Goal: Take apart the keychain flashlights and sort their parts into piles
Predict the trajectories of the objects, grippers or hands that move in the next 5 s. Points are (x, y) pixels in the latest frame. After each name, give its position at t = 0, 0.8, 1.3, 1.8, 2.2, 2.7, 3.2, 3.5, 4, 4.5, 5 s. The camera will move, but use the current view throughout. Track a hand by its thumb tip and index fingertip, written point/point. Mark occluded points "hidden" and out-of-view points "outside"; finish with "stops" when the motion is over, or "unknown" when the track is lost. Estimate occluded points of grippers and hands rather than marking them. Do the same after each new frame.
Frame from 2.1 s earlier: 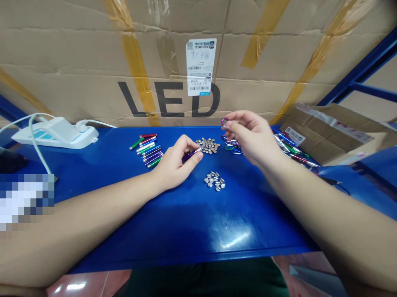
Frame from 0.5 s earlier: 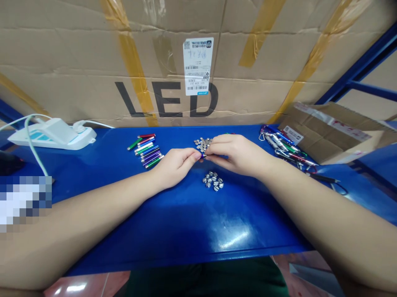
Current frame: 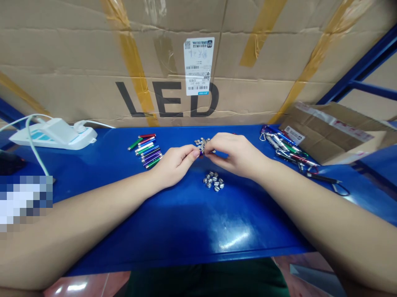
small silver end cap: (204, 153) hidden hidden (205, 156) (226, 173) (224, 174) hidden hidden hidden hidden (221, 174)
left hand: (200, 151)/(200, 160) (204, 153)/(199, 159) (203, 154)/(198, 164) (201, 150)/(197, 166) (201, 155)/(200, 158) (201, 158)/(202, 156) (201, 158)/(210, 155) (198, 159)/(211, 162) (199, 157)/(209, 154) (202, 155)/(204, 151) (194, 140)/(190, 137)
right hand: (209, 154)/(208, 159) (206, 152)/(209, 156) (209, 155)/(211, 156) (210, 157)/(210, 160) (233, 173)/(232, 174) (229, 178)/(231, 174) (208, 137)/(198, 147) (203, 142)/(198, 147) (203, 142)/(201, 145) (201, 147)/(196, 148) (215, 152)/(208, 150)

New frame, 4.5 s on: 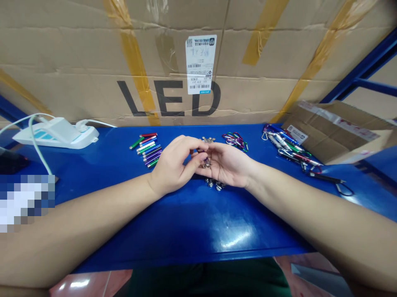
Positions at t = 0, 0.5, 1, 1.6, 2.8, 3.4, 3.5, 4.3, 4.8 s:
left hand: (205, 154)/(207, 150) (196, 139)/(192, 136) (196, 142)/(195, 141) (196, 143)/(195, 142) stops
right hand: (203, 146)/(199, 147) (217, 151)/(210, 149) (213, 154)/(205, 157) (218, 157)/(214, 158) (230, 173)/(226, 172) (218, 151)/(211, 150) (216, 153)/(207, 152) (210, 151)/(207, 153) (212, 149)/(211, 150)

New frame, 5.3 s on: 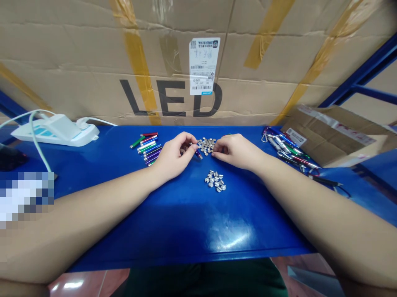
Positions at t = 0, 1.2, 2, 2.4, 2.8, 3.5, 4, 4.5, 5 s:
purple flashlight body: (198, 153) (193, 152) (184, 164) (183, 163) (170, 158) hidden hidden hidden hidden
left hand: (197, 146)/(196, 145) (193, 142)/(191, 139) (176, 163)/(182, 163) (177, 166)/(178, 167) (161, 163)/(166, 162) (162, 162)/(167, 161) (193, 170)/(193, 172) (193, 170)/(194, 171) (194, 169)/(197, 167)
right hand: (215, 154)/(216, 155) (214, 156)/(212, 157) (212, 155)/(212, 157) (211, 154)/(210, 156) (234, 137)/(234, 138) (274, 135)/(277, 139) (270, 140)/(274, 141) (270, 141)/(279, 141) (258, 124)/(264, 129)

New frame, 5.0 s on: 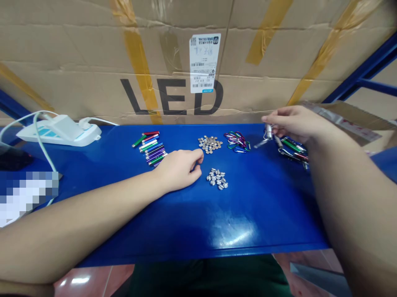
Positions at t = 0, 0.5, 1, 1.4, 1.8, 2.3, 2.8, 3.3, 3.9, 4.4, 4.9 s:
silver flashlight body: (261, 144) (212, 147) (210, 158) (200, 153) (199, 149) (197, 147) (199, 145) (201, 152) (203, 161) (198, 157) hidden
silver carabiner clip: (269, 132) (243, 137) (211, 143) (210, 144) (209, 145) (208, 146) (212, 146) (210, 142) (203, 143) (220, 128) (240, 154)
small silver end cap: hidden hidden hidden (211, 145) (211, 144) (205, 146) (204, 146) (205, 148) (204, 150) (201, 149) (202, 145)
left hand: (196, 167)/(199, 165) (207, 161)/(209, 150) (209, 163)/(212, 149) (205, 155)/(211, 149) (204, 149)/(208, 144) (194, 146)/(204, 141) (199, 145)/(205, 144) (204, 151)/(205, 141) (210, 155)/(204, 143) (208, 154)/(202, 142) (203, 148)/(202, 143)
right hand: (260, 121)/(267, 126) (218, 149)/(229, 144) (206, 159)/(205, 140) (205, 153)/(209, 143) (207, 150)/(213, 145) (210, 150)/(213, 145) (208, 152)/(210, 145) (209, 147)/(211, 142) (203, 145)/(208, 143) (219, 130)/(224, 128) (244, 155)/(248, 153)

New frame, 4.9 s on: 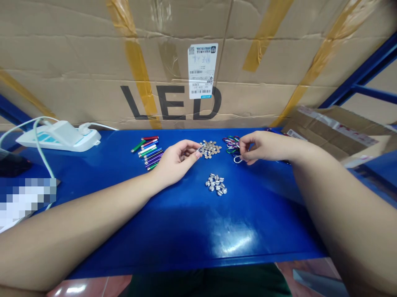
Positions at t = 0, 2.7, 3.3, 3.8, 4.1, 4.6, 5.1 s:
small silver end cap: (200, 151) (209, 159) (215, 163) stops
left hand: (202, 154)/(201, 149) (207, 168)/(206, 159) (209, 170)/(205, 166) (208, 166)/(207, 163) (207, 163)/(212, 162) (208, 158)/(205, 169) (207, 161)/(206, 165)

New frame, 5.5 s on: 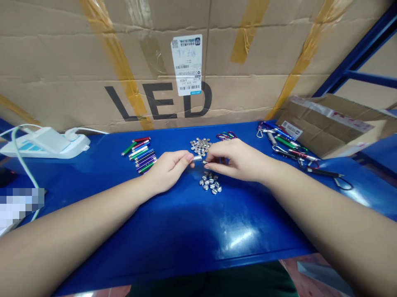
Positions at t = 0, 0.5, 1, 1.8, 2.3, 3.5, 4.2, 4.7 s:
silver flashlight body: (196, 158) (190, 156) (190, 155) (192, 151) stops
small silver end cap: (205, 163) (218, 158) (220, 168) stops
left hand: (196, 153)/(192, 169) (196, 160)/(195, 156) (194, 158)/(197, 154) (194, 158)/(207, 159) (185, 145)/(186, 143) (183, 146)/(184, 146) stops
right hand: (207, 166)/(213, 168) (222, 162)/(223, 158) (211, 150)/(208, 153) (202, 149)/(197, 149) (207, 152)/(198, 149) (215, 158)/(211, 155) (210, 156)/(204, 157) (212, 155)/(207, 156)

